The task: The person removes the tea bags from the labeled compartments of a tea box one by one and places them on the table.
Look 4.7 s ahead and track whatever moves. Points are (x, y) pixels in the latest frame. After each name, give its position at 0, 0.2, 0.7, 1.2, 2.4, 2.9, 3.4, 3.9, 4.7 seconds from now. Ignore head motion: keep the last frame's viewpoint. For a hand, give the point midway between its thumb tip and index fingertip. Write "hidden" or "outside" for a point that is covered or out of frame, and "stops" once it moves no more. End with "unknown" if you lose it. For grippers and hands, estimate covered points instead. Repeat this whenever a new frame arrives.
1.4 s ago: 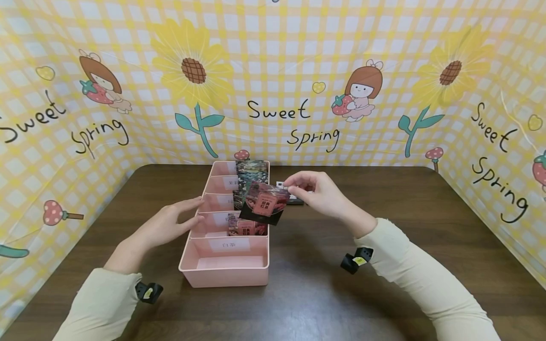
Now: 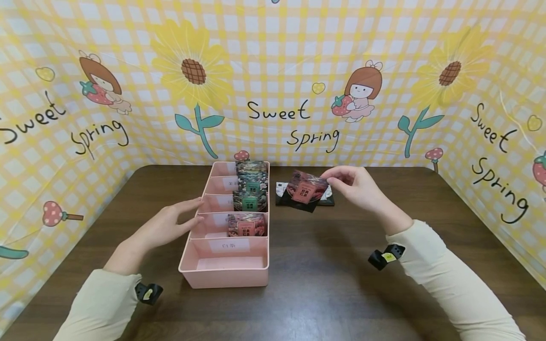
red and black tea bag: (304, 190) (309, 189) (321, 185) (329, 182) (351, 187) (354, 189) (353, 188) (351, 188) (349, 189)
right hand: (314, 179) (318, 176) (328, 172) (338, 169) (354, 173) (357, 175) (355, 173) (353, 172) (349, 174)

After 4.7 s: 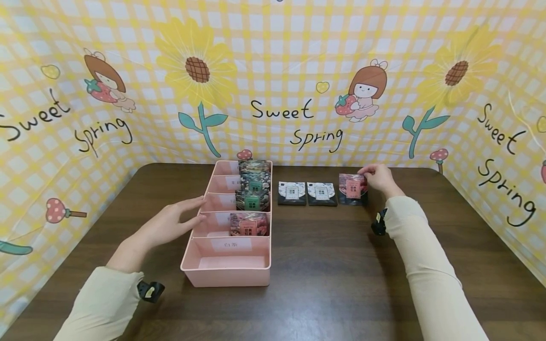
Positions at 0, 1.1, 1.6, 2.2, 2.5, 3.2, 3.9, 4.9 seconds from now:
right hand: (352, 174) (351, 175) (345, 170) (334, 166) (322, 168) (284, 186) (261, 203) (252, 212)

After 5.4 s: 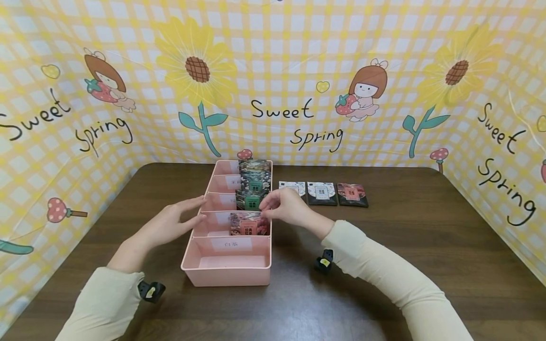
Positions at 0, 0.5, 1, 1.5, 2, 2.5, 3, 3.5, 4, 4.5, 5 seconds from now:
red and black tea bag: (250, 224) (250, 224) (250, 219) (253, 207) (257, 199) (265, 199) (273, 200) (280, 202) (288, 203) (295, 203) (296, 211)
right hand: (253, 211) (252, 209) (255, 201) (261, 189) (268, 181) (274, 181) (281, 182) (288, 183) (295, 186) (301, 187) (301, 194)

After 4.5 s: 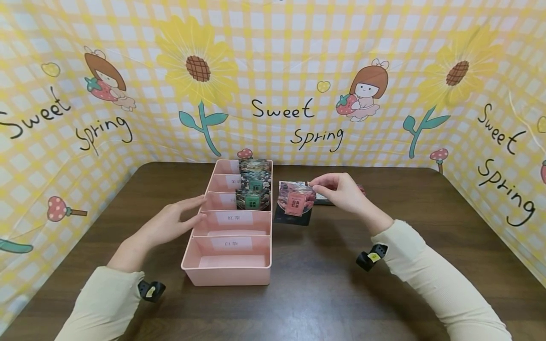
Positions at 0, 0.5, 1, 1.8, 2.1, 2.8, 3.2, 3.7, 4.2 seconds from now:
red and black tea bag: (295, 203) (296, 211) (294, 217) (292, 218) stops
right hand: (301, 187) (301, 193) (297, 198) (294, 200) (294, 201) (292, 204) (293, 205) (294, 201) (296, 194)

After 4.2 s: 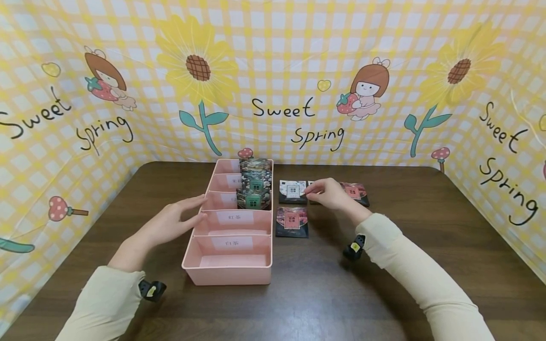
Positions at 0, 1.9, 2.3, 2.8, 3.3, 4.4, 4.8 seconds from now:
green and black tea bag: (254, 200) (254, 200) (254, 197) (254, 193) (258, 181) (272, 184) (279, 187)
right hand: (296, 193) (257, 188) (258, 183) (260, 176) (267, 167) (281, 168) (287, 171)

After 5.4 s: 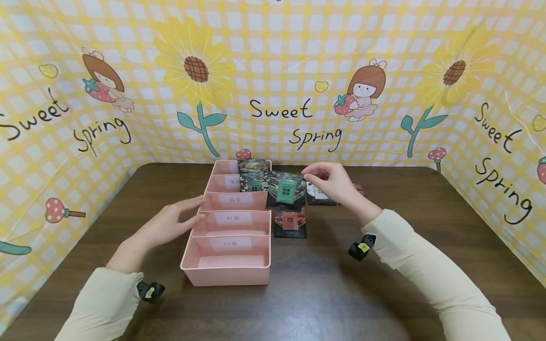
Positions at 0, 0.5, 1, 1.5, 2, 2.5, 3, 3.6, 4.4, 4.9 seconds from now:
green and black tea bag: (286, 191) (293, 193) (302, 196) (313, 200) (319, 204) (323, 210) (325, 217) (325, 218) stops
right hand: (294, 175) (301, 177) (311, 181) (320, 185) (326, 189) (329, 196) (330, 201) (327, 202) stops

